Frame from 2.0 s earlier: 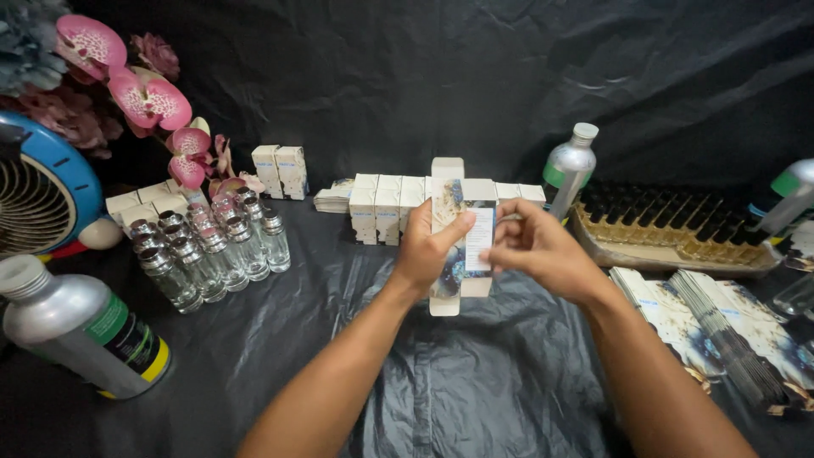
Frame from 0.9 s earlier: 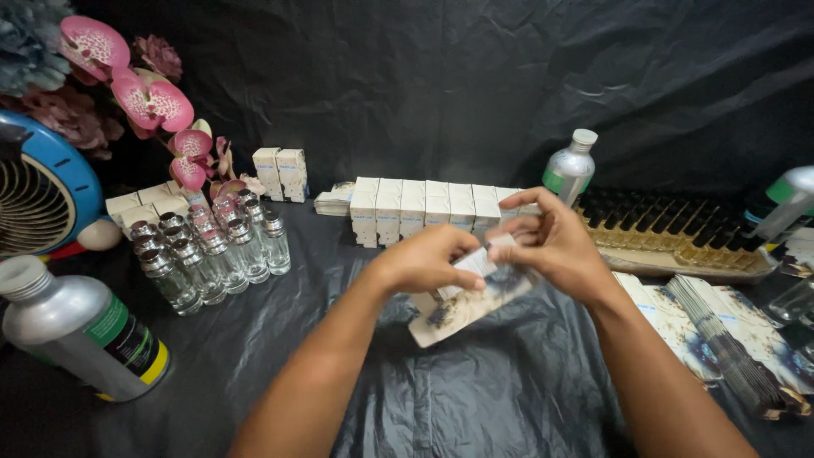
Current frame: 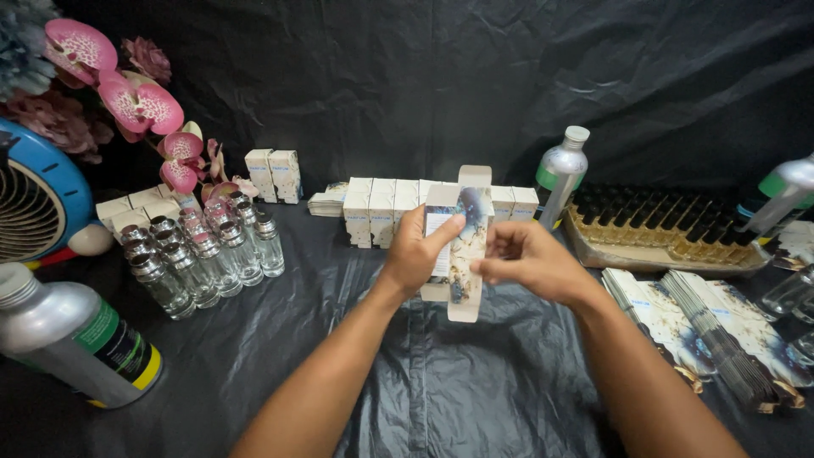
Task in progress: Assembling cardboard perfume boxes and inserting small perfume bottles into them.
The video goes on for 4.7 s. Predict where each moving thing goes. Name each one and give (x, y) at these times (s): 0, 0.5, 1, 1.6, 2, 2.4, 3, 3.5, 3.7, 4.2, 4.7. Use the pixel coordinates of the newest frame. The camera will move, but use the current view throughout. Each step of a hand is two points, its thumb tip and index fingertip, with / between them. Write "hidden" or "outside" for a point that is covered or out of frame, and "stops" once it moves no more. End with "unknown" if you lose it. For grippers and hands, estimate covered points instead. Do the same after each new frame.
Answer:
printed cardboard perfume box: (458, 244) (454, 241) (459, 245) (463, 247) (464, 243) (472, 244) (462, 256) (463, 265) stops
left hand: (470, 211)/(463, 227) (465, 207)/(451, 226) (471, 219)/(461, 238) (471, 218)/(460, 237) (473, 222)/(465, 230) (479, 246)/(471, 221) (469, 264)/(455, 227) (469, 273)/(453, 231) (470, 275)/(453, 233) (463, 271)/(440, 222) (465, 274)/(440, 223)
right hand: (471, 270)/(480, 260) (472, 267)/(478, 264) (476, 252)/(483, 252) (478, 252)/(484, 250) (485, 246)/(482, 236) (485, 239)/(482, 230) (490, 162)/(478, 185) (452, 198)/(452, 202) (451, 206)/(452, 206) (455, 204)/(451, 199) (460, 207)/(456, 200)

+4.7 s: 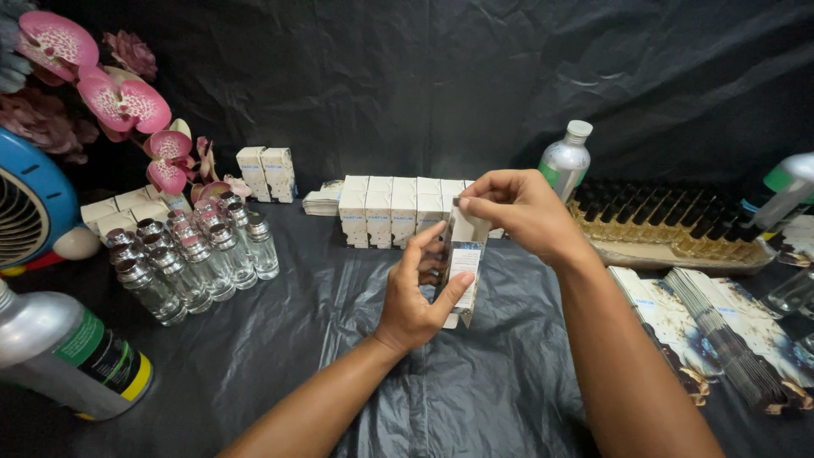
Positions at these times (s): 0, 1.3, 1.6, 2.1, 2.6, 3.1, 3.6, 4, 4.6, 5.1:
left hand: (466, 276)/(440, 223) (467, 278)/(441, 226) (466, 278)/(440, 226) (467, 278)/(441, 226) (467, 279)/(439, 227) (467, 279)/(439, 226) (464, 276)/(436, 223) (463, 272)/(439, 213) (463, 274)/(454, 234) (458, 269)/(432, 223)
right hand: (461, 207)/(456, 199) (460, 205)/(457, 201) (474, 206)/(460, 199) (470, 203)/(460, 200) (470, 204)/(459, 201) (470, 208)/(460, 202) (477, 181)/(469, 189) (462, 223)/(457, 214) (465, 192)/(459, 201) (455, 228)/(455, 223)

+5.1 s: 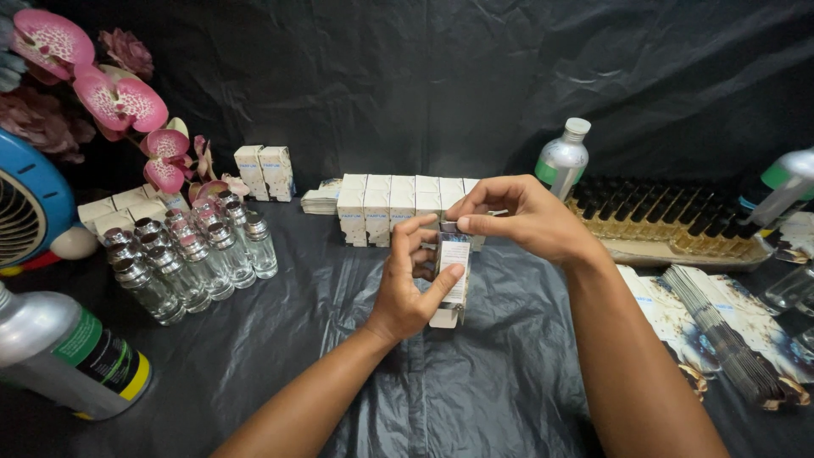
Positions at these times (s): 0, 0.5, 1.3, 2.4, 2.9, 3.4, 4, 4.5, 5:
printed cardboard perfume box: (452, 270) (449, 266) (454, 246) (599, 262) (608, 262) (588, 264) (480, 272) (461, 281) (460, 278)
small amber perfume bottle with black cap: hidden hidden hidden hidden (697, 224) (678, 190) (506, 230) hidden hidden
left hand: (457, 266)/(431, 220) (455, 256)/(441, 218) (456, 274)/(442, 240) (603, 280)/(590, 248) (615, 279)/(605, 246) (590, 283)/(581, 248) (485, 286)/(474, 251) (467, 293)/(455, 255) (467, 291)/(449, 240)
right hand: (454, 225)/(454, 220) (455, 244)/(449, 220) (458, 251)/(464, 164) (688, 223)/(686, 206) (703, 233)/(692, 218) (704, 178)/(701, 166) (516, 215)/(514, 197) (460, 258)/(459, 249) (462, 235)/(452, 230)

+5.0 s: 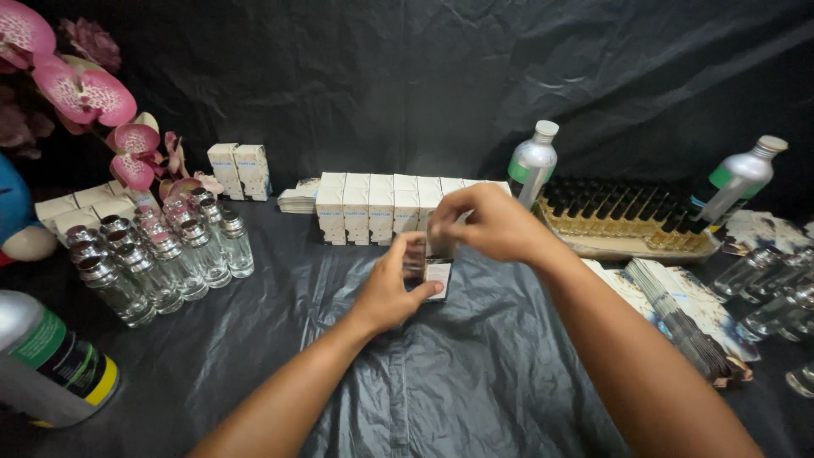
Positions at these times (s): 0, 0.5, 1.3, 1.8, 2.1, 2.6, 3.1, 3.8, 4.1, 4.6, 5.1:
left hand: (444, 286)/(426, 237) (443, 282)/(431, 236) (441, 281)/(447, 245) stops
right hand: (439, 231)/(429, 226) (447, 244)/(456, 211) (433, 213)/(429, 215) (441, 222)/(436, 218) (429, 224)/(429, 223) (430, 221)/(427, 222) (431, 220)/(430, 220) (433, 219)/(429, 219) stops

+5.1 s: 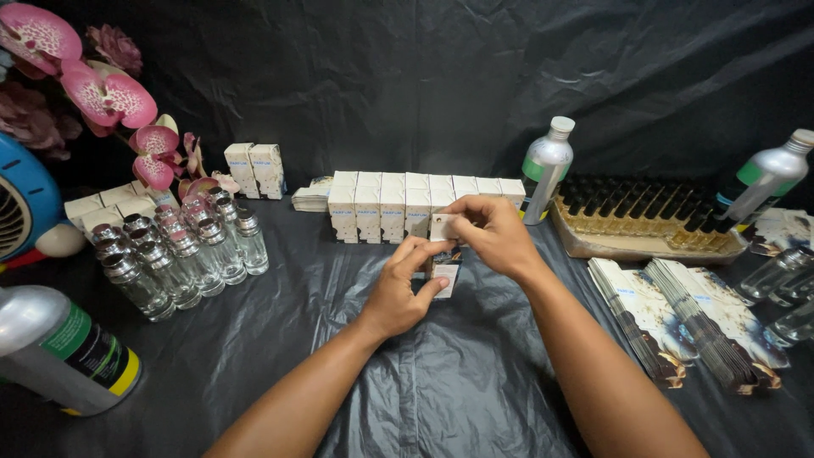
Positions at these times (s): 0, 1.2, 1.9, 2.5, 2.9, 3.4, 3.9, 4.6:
printed cardboard perfume box: (443, 271) (442, 268) (444, 266) (470, 255) (496, 219) stops
left hand: (446, 278)/(453, 243) (447, 278)/(425, 245) (454, 286)/(426, 244) (469, 272)/(448, 223) (475, 233)/(477, 205) (480, 222)/(480, 202) (478, 218)/(479, 203) (600, 279)/(601, 263)
right hand: (450, 219)/(440, 214) (446, 253)/(448, 247) (462, 273)/(441, 242) (482, 255)/(472, 231) (507, 225)/(507, 205) (498, 226)/(499, 202) (489, 234)/(494, 200) (616, 271)/(632, 263)

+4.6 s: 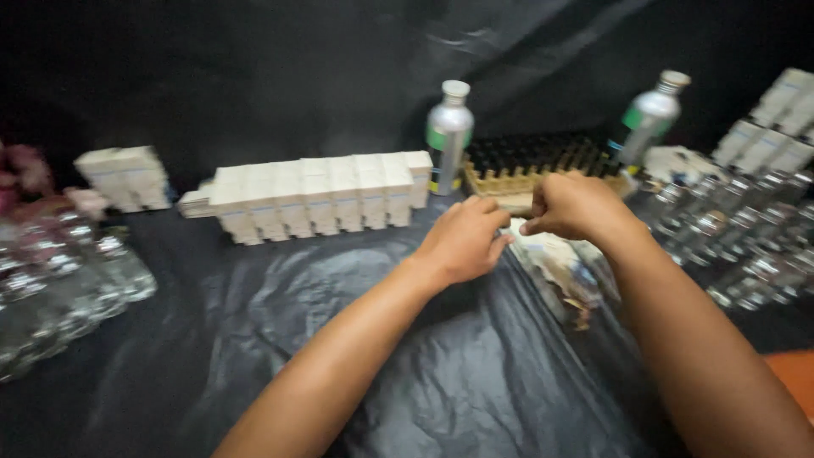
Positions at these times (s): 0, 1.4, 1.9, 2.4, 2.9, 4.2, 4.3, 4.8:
printed cardboard perfume box: (557, 263) (500, 203) (363, 215) (320, 208) (328, 213) (331, 215) (329, 214) (361, 261)
left hand: (507, 241)/(507, 226) (548, 216)/(495, 179) (384, 200)/(370, 195) (332, 188)/(328, 178) (341, 191)/(340, 181) (338, 193)/(339, 182) (336, 192)/(335, 180) (364, 246)/(359, 223)
right hand: (523, 231)/(537, 220) (493, 192)/(499, 165) (376, 200)/(381, 133) (349, 216)/(360, 199) (353, 182)/(363, 178) (358, 239)/(355, 208) (351, 249)/(345, 211) (372, 224)/(368, 163)

